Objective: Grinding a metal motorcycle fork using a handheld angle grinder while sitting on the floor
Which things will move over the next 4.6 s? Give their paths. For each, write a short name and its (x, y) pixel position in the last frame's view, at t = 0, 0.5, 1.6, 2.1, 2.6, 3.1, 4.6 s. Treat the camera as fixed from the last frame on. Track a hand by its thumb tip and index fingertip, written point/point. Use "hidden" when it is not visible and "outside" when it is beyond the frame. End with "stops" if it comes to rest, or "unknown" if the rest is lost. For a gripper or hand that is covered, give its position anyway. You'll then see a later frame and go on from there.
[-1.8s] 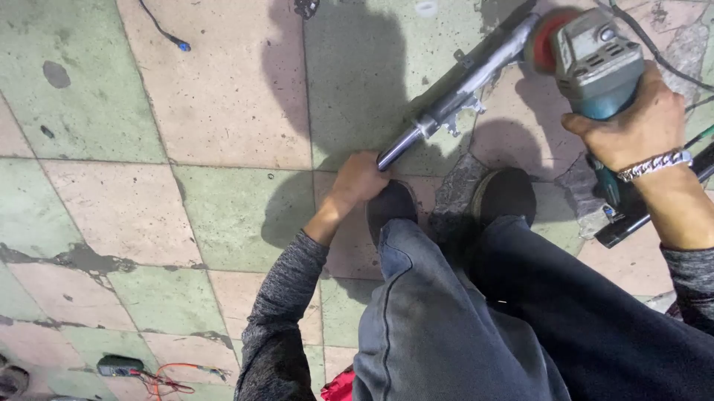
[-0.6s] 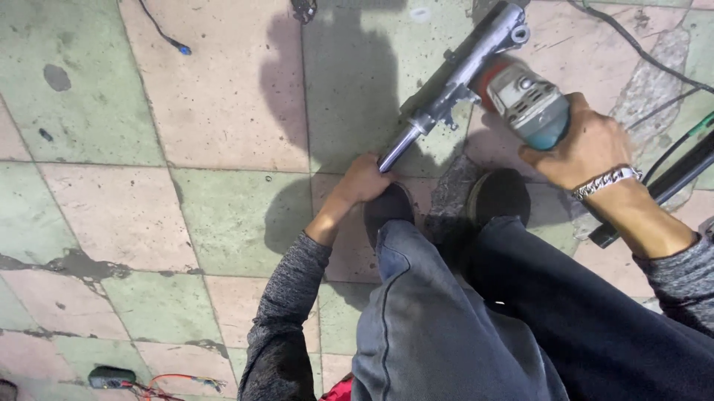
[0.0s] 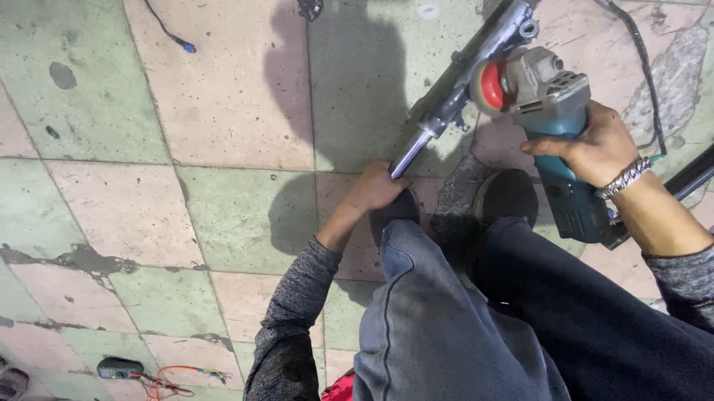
silver motorcycle fork leg: (453, 105) (451, 106) (430, 93) (410, 99) (405, 118) (405, 117) (358, 116)
left hand: (408, 181)/(397, 187) (409, 182)/(403, 184) (400, 178)/(393, 184) (385, 183)/(378, 189) (346, 182)/(345, 179) (348, 181)/(349, 180) (306, 149)/(306, 136)
right hand: (530, 150)/(556, 121) (521, 142)/(541, 107) (538, 149)/(555, 126) (533, 142)/(579, 107) (534, 158)/(568, 118) (525, 162)/(558, 120) (543, 162)/(575, 122)

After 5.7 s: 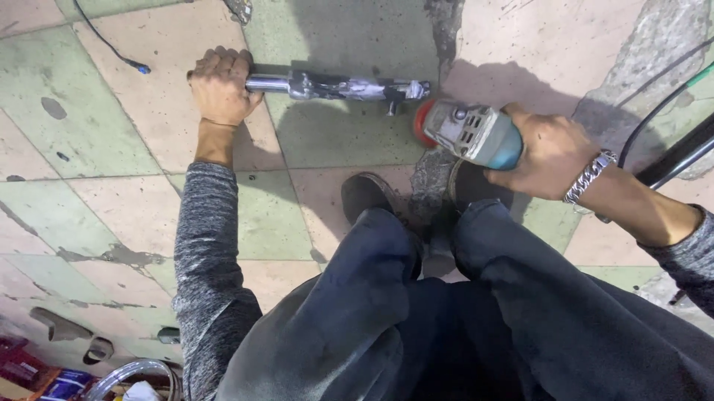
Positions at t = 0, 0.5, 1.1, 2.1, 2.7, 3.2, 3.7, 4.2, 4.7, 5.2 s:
teal angle grinder with red wire brush: (500, 143) (512, 147) (519, 148) (475, 169) (463, 162) (456, 163) (458, 165) (456, 169) (450, 170) (448, 170)
silver motorcycle fork leg: (317, 87) (320, 90) (318, 86) (312, 55) (320, 55) (318, 55) (320, 53) (320, 53) (320, 53) (325, 48)
left hand: (257, 65)/(246, 53) (262, 71)/(249, 67) (259, 65)/(250, 46) (331, 60)/(312, 67) (338, 50)/(312, 59) (336, 50)/(312, 58) (338, 51)/(314, 58) (337, 51)/(314, 59) (337, 49)/(316, 60) (339, 49)/(302, 44)
right hand: (496, 173)/(503, 126) (514, 153)/(524, 119) (517, 159)/(524, 114) (476, 188)/(485, 142) (464, 178)/(462, 133) (457, 182)/(455, 132) (459, 181)/(458, 131) (459, 183)/(455, 134) (455, 186)/(452, 144) (455, 189)/(452, 139)

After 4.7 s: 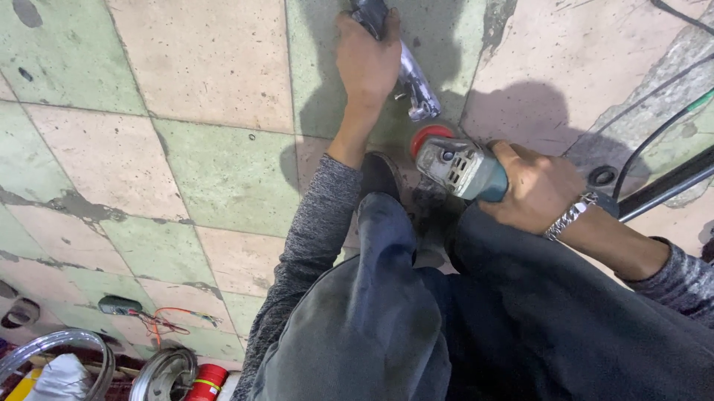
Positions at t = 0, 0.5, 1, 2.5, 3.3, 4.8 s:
teal angle grinder with red wire brush: (486, 178) (484, 177) (491, 177) (498, 169) (487, 172) (467, 170)
silver motorcycle fork leg: (370, 17) (378, 12) (379, 11) (383, 21) (385, 21) (416, 23)
left hand: (392, 17)/(361, 24) (394, 17)/(350, 2) (396, 18)/outside (405, 28)/outside (407, 31)/outside (420, 39)/(407, 14)
right hand: (488, 196)/(494, 151) (486, 199)/(496, 146) (490, 198)/(497, 156) (496, 193)/(506, 145) (490, 194)/(488, 144) (477, 192)/(468, 132)

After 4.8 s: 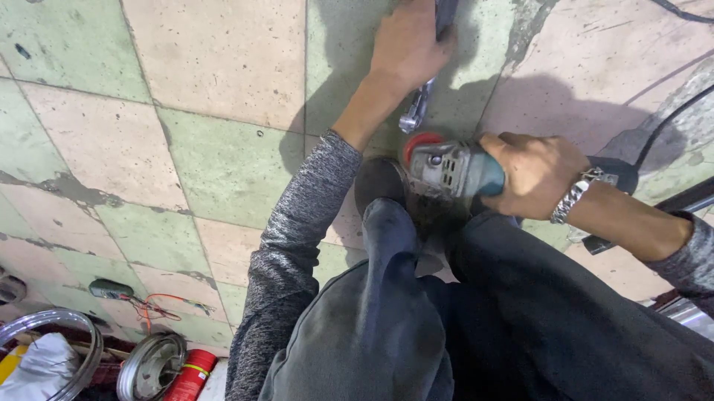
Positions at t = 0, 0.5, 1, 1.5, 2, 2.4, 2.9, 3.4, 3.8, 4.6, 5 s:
teal angle grinder with red wire brush: (483, 174) (514, 155) (510, 182) (501, 188) (501, 191) (495, 189) (499, 188) (493, 189) (554, 180) (629, 199) (584, 173)
silver motorcycle fork leg: (443, 17) (443, 17) (435, 14) (435, 17) (434, 17) (434, 17) (434, 17) (434, 16) (444, 3) (423, 28) (418, 19)
left hand: (446, 34)/(433, 5) (451, 30)/(440, 10) (451, 18)/outside (454, 19)/(433, 1) (454, 20)/(431, 5) (454, 16)/(438, 1) (455, 16)/(435, 9) (453, 18)/(431, 2) (400, 54)/(431, 9) (455, 46)/(473, 20) (462, 44)/(465, 27)
right hand: (492, 198)/(487, 135) (512, 184)/(524, 135) (503, 205)/(521, 157) (492, 207)/(512, 160) (493, 215)/(512, 161) (484, 214)/(507, 163) (484, 211)/(511, 159) (482, 216)/(508, 164) (529, 205)/(574, 161) (575, 226)/(635, 168) (540, 201)/(619, 131)

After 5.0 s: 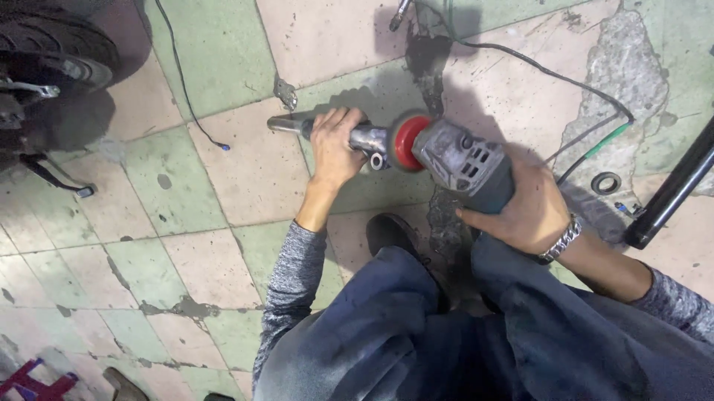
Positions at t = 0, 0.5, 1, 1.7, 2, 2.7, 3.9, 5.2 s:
teal angle grinder with red wire brush: (482, 180) (488, 180) (471, 187) (471, 185) (475, 178) (467, 183) (459, 196) (483, 188)
silver motorcycle fork leg: (336, 134) (334, 132) (330, 131) (328, 134) (328, 135) (330, 133) (325, 134) (360, 149)
left hand: (372, 135)/(363, 127) (365, 128)/(353, 127) (367, 123)/(352, 123) (365, 127)/(350, 127) (369, 132)/(353, 129) (361, 125)/(351, 122) (349, 118)/(340, 122) (363, 162)/(362, 157)
right hand: (458, 211)/(493, 145) (463, 213)/(496, 149) (447, 220)/(471, 168) (452, 215)/(475, 160) (451, 208)/(484, 146) (450, 221)/(463, 173) (444, 235)/(449, 186) (474, 213)/(487, 164)

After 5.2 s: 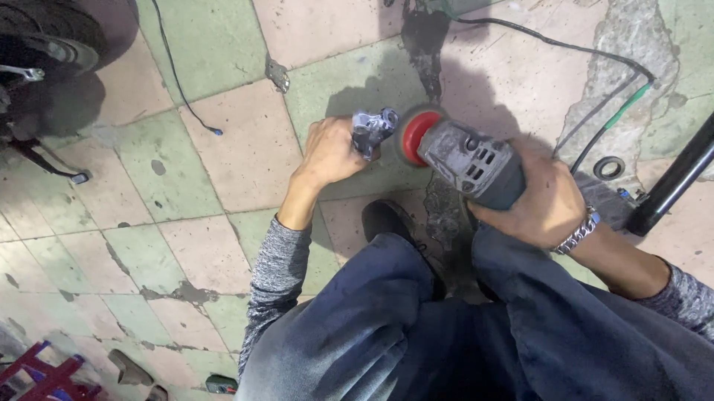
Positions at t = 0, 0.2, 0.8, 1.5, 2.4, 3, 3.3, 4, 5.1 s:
teal angle grinder with red wire brush: (491, 178) (489, 176) (490, 182) (519, 173) (486, 157) (481, 162) (470, 171) (488, 160) (515, 153)
silver motorcycle fork leg: (361, 136) (364, 141) (371, 141) (372, 142) (355, 157) stops
left hand: (365, 150)/(364, 145) (363, 156)/(360, 147) (367, 157)/(368, 147) (384, 153)/(389, 120) (374, 160)/(367, 140) (377, 159)/(370, 140) (373, 157)/(370, 140) stops
right hand: (480, 204)/(495, 153) (480, 205)/(493, 150) (481, 207)/(501, 150) (505, 188)/(531, 158) (481, 168)/(495, 114) (487, 175)/(494, 133) (473, 186)/(479, 139) (485, 170)/(498, 140) (500, 179)/(516, 134)

